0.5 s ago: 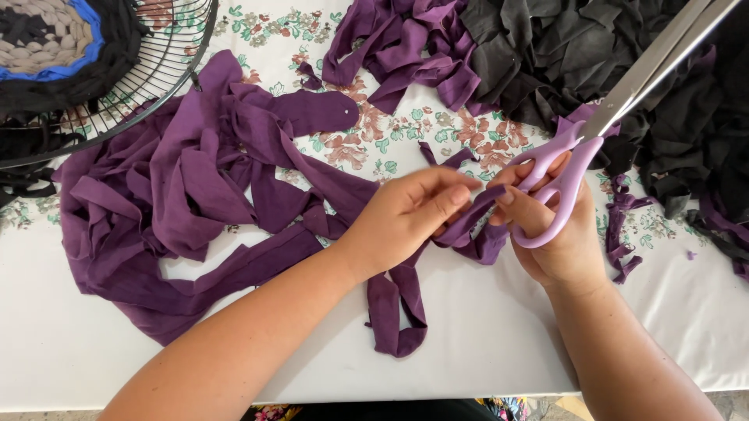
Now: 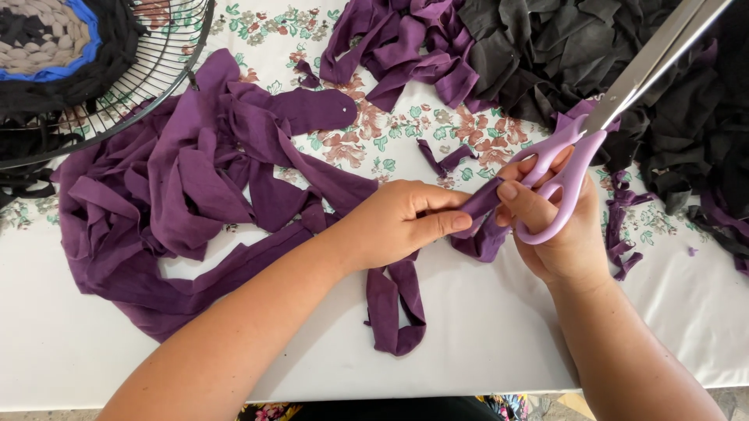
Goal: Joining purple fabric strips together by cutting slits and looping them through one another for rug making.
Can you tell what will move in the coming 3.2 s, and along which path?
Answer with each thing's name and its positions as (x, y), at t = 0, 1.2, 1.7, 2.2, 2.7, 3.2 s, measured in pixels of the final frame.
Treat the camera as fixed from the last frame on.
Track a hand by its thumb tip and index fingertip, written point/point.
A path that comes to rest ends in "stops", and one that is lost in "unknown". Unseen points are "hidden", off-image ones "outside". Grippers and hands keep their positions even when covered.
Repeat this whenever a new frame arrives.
scissors with lilac handles: (590, 129) (602, 117) (595, 118) (576, 123) (568, 124) (535, 122)
purple fabric strip: (475, 207) (478, 182) (474, 186) (471, 198) (469, 205) (458, 221)
left hand: (468, 222)/(475, 216) (434, 198)/(454, 194) (457, 202)/(467, 168) (457, 208)/(451, 190) (452, 211)/(476, 199) (441, 190)/(455, 167)
right hand: (508, 192)/(526, 163) (521, 180)/(535, 160) (513, 181)/(530, 161) (501, 193)/(515, 165) (496, 191)/(508, 165) (483, 192)/(486, 178)

